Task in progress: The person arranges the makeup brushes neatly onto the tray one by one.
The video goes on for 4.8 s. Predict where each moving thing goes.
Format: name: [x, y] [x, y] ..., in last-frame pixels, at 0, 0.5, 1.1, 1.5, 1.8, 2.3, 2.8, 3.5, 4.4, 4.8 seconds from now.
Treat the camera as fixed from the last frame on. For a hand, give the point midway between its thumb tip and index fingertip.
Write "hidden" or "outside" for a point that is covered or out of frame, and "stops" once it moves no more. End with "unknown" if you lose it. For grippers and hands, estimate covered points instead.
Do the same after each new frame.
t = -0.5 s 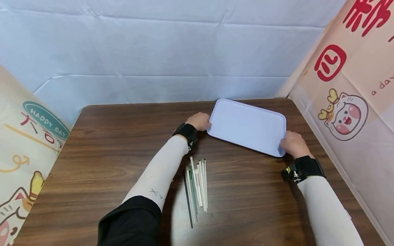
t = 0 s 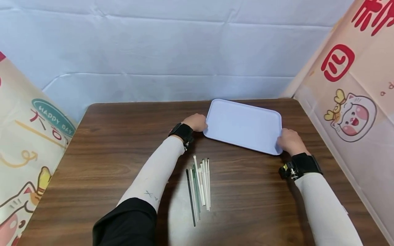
pale blue rectangular tray: [243, 126] [232, 125] [217, 124] [210, 124] [206, 123] [198, 123] [194, 122] stops
left hand: [208, 127] [197, 128] [183, 130] [176, 131] [173, 132] [164, 132] stops
right hand: [286, 136] [274, 131] [258, 127] [252, 127] [247, 125] [238, 123] [234, 122] [234, 121] [231, 134] [228, 147]

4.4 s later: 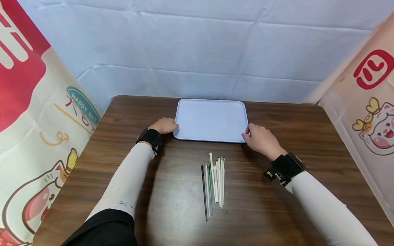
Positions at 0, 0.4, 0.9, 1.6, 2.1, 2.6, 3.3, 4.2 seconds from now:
thin white makeup brush: [224, 180] [224, 180] [224, 180] [224, 180] [224, 180] [224, 180] [230, 175] [239, 153]
right hand: [249, 135] [245, 147] [238, 165] [232, 179] [231, 182] [232, 183] [237, 179] [246, 156]

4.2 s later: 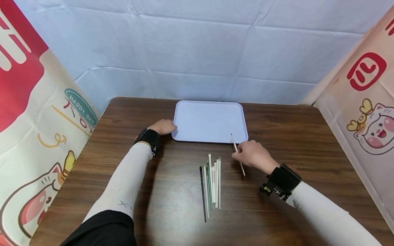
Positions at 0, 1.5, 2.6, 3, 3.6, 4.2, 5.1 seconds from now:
thin white makeup brush: [238, 154] [238, 130] [240, 122] stops
right hand: [244, 156] [243, 131] [245, 124] [244, 125] [245, 126] [244, 124] [242, 139]

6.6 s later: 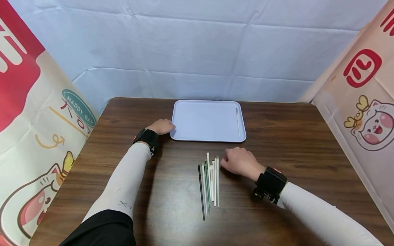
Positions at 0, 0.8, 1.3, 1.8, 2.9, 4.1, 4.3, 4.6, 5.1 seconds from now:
white makeup brush with rounded tip: [218, 181] [218, 181] [218, 181] [219, 181] [224, 174] [227, 159] [227, 156] [228, 148] [231, 141]
right hand: [230, 162] [227, 173] [225, 177] [226, 179] [230, 173] [233, 158] [233, 154] [234, 147] [236, 140]

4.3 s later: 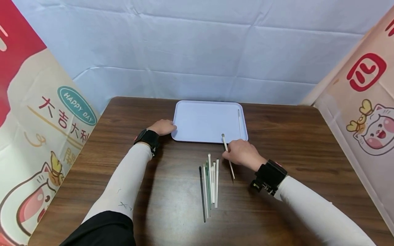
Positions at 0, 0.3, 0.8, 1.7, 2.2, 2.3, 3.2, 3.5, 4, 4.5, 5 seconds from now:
white makeup brush with rounded tip: [228, 157] [230, 149] [232, 142] [233, 133] [234, 129] [235, 128] [235, 125] stops
right hand: [235, 156] [236, 149] [238, 141] [239, 132] [240, 128] [240, 127] [241, 123] stops

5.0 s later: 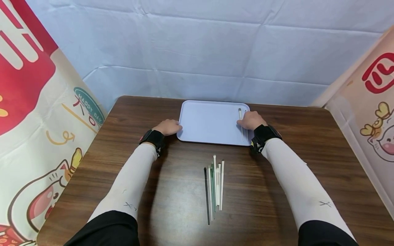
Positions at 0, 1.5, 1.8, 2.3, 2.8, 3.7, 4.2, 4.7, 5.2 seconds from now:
right hand: [247, 124] [247, 128] [243, 133] [241, 141] [239, 152] [235, 172] [230, 179] stops

